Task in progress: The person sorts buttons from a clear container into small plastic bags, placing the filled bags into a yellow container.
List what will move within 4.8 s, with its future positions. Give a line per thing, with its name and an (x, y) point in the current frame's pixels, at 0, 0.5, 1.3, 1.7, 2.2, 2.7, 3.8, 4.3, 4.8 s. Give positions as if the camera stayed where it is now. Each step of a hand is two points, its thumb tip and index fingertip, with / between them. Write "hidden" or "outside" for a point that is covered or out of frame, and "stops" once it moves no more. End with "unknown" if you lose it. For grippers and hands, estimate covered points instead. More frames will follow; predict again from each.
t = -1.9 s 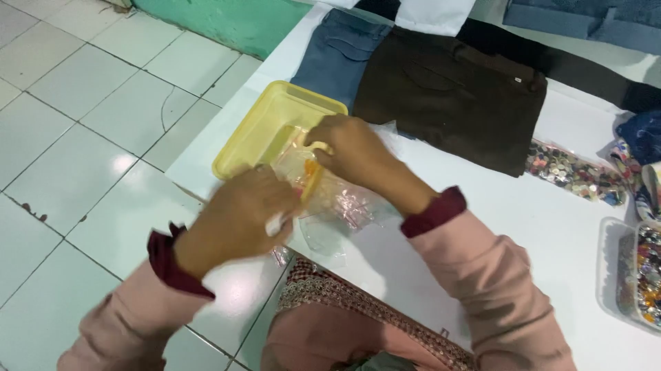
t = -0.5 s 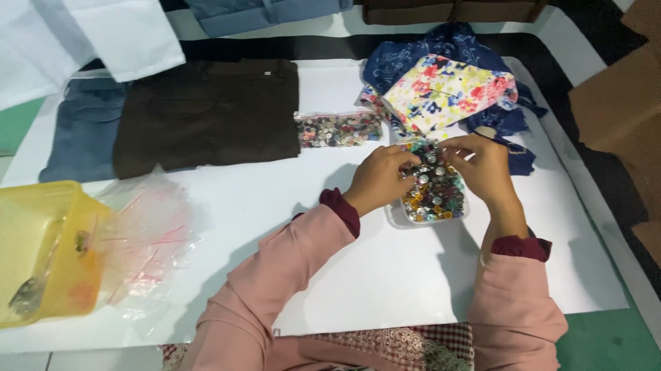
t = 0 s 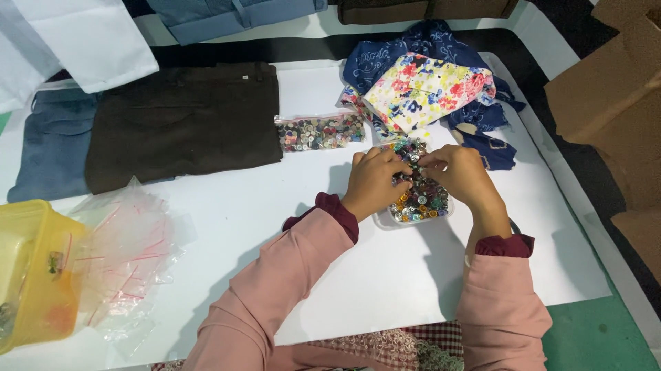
left hand: (406, 183)/(407, 174) (406, 170)/(410, 166) (315, 174)/(319, 169) (306, 182)/(309, 178) (306, 167)/(310, 156) (395, 187)/(401, 178) (421, 170)/(420, 166) (394, 166)/(394, 163) (388, 186)/(393, 177)
right hand: (426, 175)/(421, 164) (420, 168)/(416, 159) (336, 182)/(325, 170) (323, 183)/(321, 161) (329, 182)/(322, 165) (435, 177)/(435, 168) (431, 169)/(429, 161) (422, 155)/(421, 147) (438, 148)/(437, 140)

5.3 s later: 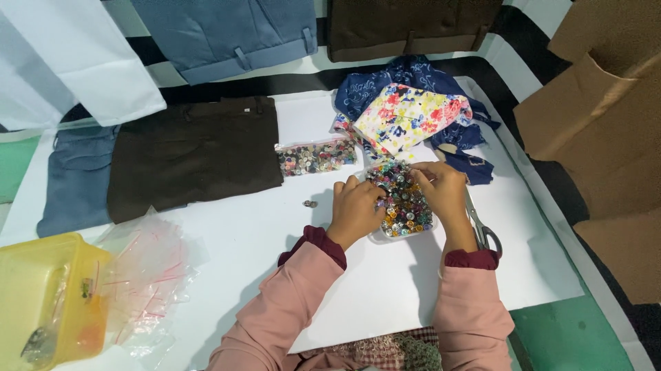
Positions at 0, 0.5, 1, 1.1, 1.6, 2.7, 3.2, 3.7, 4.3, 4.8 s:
left hand: (381, 208)/(382, 197) (372, 201)/(370, 199) (298, 216)/(298, 217) (300, 215)/(299, 216) (301, 215)/(300, 205) (375, 184)/(376, 182) (377, 179)/(375, 183) (379, 182)/(381, 183) (332, 182)/(330, 178) (301, 221)/(303, 216)
right hand: (414, 172)/(413, 165) (404, 169)/(402, 164) (318, 213)/(314, 208) (319, 212)/(314, 203) (313, 211)/(308, 202) (420, 170)/(412, 162) (410, 169)/(406, 166) (411, 173)/(406, 168) (369, 179)/(365, 172) (315, 214)/(309, 213)

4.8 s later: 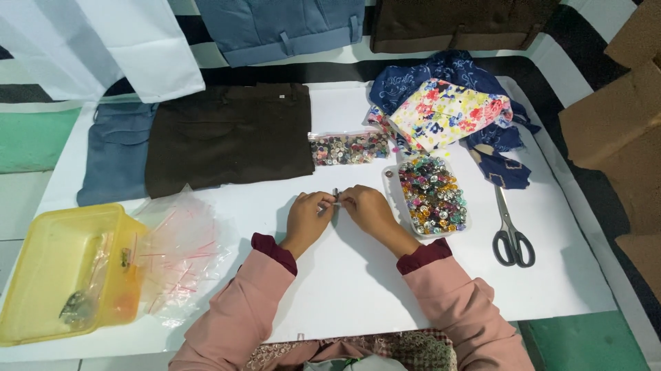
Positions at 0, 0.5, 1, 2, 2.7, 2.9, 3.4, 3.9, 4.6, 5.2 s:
round gray button: (388, 173) hidden hidden (409, 168) hidden hidden hidden hidden hidden hidden
left hand: (331, 207)/(334, 202) (330, 196)/(331, 186) (347, 183)/(349, 174) (387, 183)/(392, 164) (420, 187)/(423, 178) (419, 188)/(424, 184) (420, 194)/(427, 189) (336, 209)/(341, 205) (299, 226)/(298, 215) (205, 251)/(204, 225)
right hand: (346, 201)/(340, 200) (382, 174)/(380, 173) (386, 188)/(382, 187) (400, 174)/(399, 164) (430, 193)/(428, 184) (430, 189)/(428, 182) (436, 183)/(436, 179) (355, 199)/(355, 196) (325, 206)/(320, 201) (228, 248)/(226, 240)

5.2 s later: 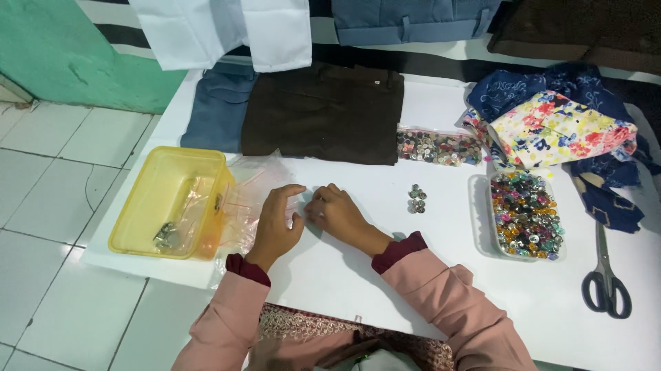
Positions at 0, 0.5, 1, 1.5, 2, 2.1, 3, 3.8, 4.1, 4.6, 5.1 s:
small clear zip bag: (308, 211) (314, 197) (352, 177) (396, 155) (398, 180) stops
left hand: (295, 214)/(303, 189) (297, 200)/(301, 185) (337, 187)/(320, 155) (392, 147)/(391, 150) (390, 181)/(392, 179) (393, 185)/(395, 183) (414, 190)/(403, 168) (416, 188)/(400, 164) (419, 191)/(401, 163) (419, 191)/(402, 159) (418, 186)/(399, 155)
right hand: (310, 218)/(309, 209) (323, 211)/(323, 209) (378, 173)/(379, 173) (415, 164)/(412, 158) (403, 172)/(401, 172) (407, 177)/(402, 173) (425, 183)/(415, 183) (426, 180)/(418, 172) (424, 175)/(419, 166) (418, 174)/(413, 163) (422, 198)/(412, 189)

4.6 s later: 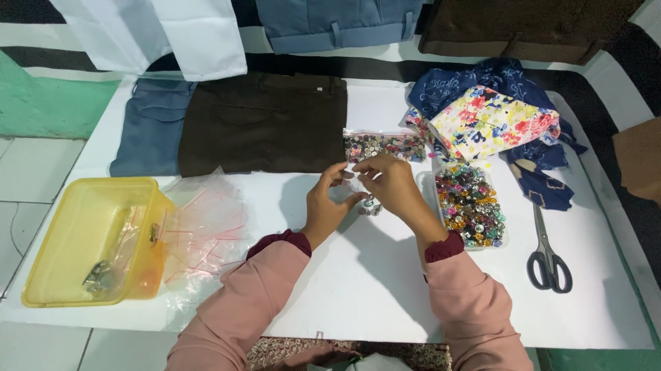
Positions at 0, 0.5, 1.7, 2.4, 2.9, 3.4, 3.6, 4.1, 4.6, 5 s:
small clear zip bag: (346, 185) (345, 184) (346, 187) (333, 181) (337, 182) (348, 192) (345, 189) (339, 186) (337, 185) (342, 187)
left hand: (366, 195)/(345, 165) (364, 190)/(342, 162) (363, 193)/(344, 164) (349, 179)/(329, 159) (355, 184)/(332, 160) (367, 199)/(350, 167) (360, 190)/(344, 164) (355, 185)/(335, 159) (357, 186)/(331, 159) (362, 192)/(336, 160)
right hand: (363, 179)/(356, 168) (374, 201)/(364, 192) (357, 183)/(350, 175) (362, 211)/(356, 208) (374, 183)/(367, 182) (357, 188)/(350, 180) (368, 178)/(364, 171) (374, 214)/(368, 209) (368, 209)/(362, 197) (370, 187)/(369, 184)

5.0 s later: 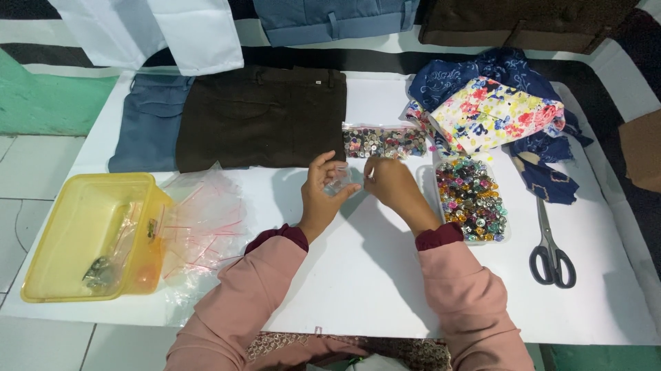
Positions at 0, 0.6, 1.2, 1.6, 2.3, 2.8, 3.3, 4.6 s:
small clear zip bag: (339, 180) (342, 182) (344, 177) (341, 180) (108, 207) (77, 251) hidden (110, 250)
left hand: (359, 185)/(331, 153) (362, 189)/(339, 155) (359, 188)/(340, 153) (343, 188)/(340, 171) (132, 221)/(119, 201) (67, 259)/(66, 252) (77, 269)/(75, 263) (426, 194)/(431, 184)
right hand: (367, 181)/(367, 177) (346, 175)/(346, 166) (357, 174)/(357, 167) (352, 164)/(356, 143) (119, 201)/(99, 182) (103, 243)/(97, 253) (134, 242)/(132, 247) (483, 170)/(479, 156)

